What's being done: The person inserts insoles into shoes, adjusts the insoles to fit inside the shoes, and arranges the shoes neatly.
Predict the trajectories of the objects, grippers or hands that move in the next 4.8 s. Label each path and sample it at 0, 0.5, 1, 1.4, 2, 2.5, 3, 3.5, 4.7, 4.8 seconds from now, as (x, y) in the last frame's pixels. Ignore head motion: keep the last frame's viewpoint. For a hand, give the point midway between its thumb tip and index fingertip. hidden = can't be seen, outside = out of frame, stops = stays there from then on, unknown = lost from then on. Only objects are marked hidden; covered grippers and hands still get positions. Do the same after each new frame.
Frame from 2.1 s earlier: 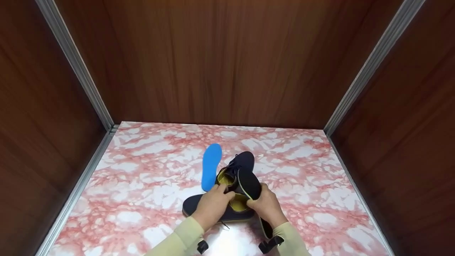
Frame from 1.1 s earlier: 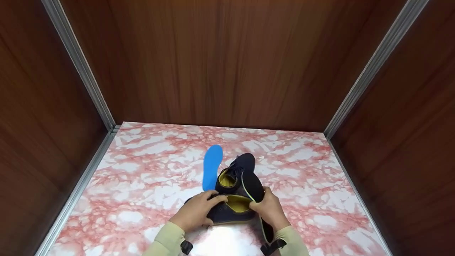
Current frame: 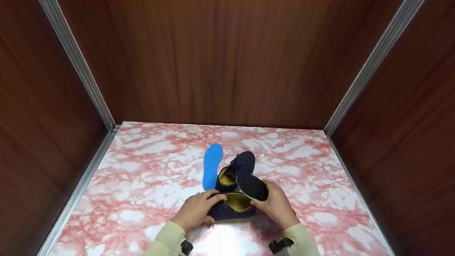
black insole with green edge: (264, 198) (269, 199) (268, 198) (264, 197) (259, 198) (256, 200) (255, 199) stops
right hand: (260, 188) (260, 193) (257, 196) (252, 197) (246, 199) (253, 198) (251, 198) (247, 199) (251, 199) (251, 199)

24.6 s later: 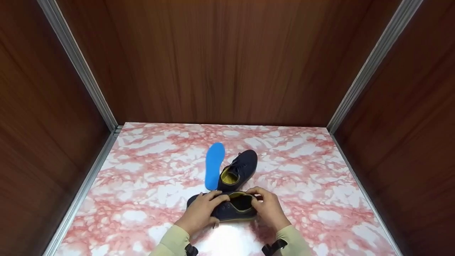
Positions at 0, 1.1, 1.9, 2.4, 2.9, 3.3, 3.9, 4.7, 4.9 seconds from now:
right hand: (252, 194) (252, 192) (246, 207) (247, 204) (245, 203) (244, 211) (255, 209) (255, 207) (251, 207)

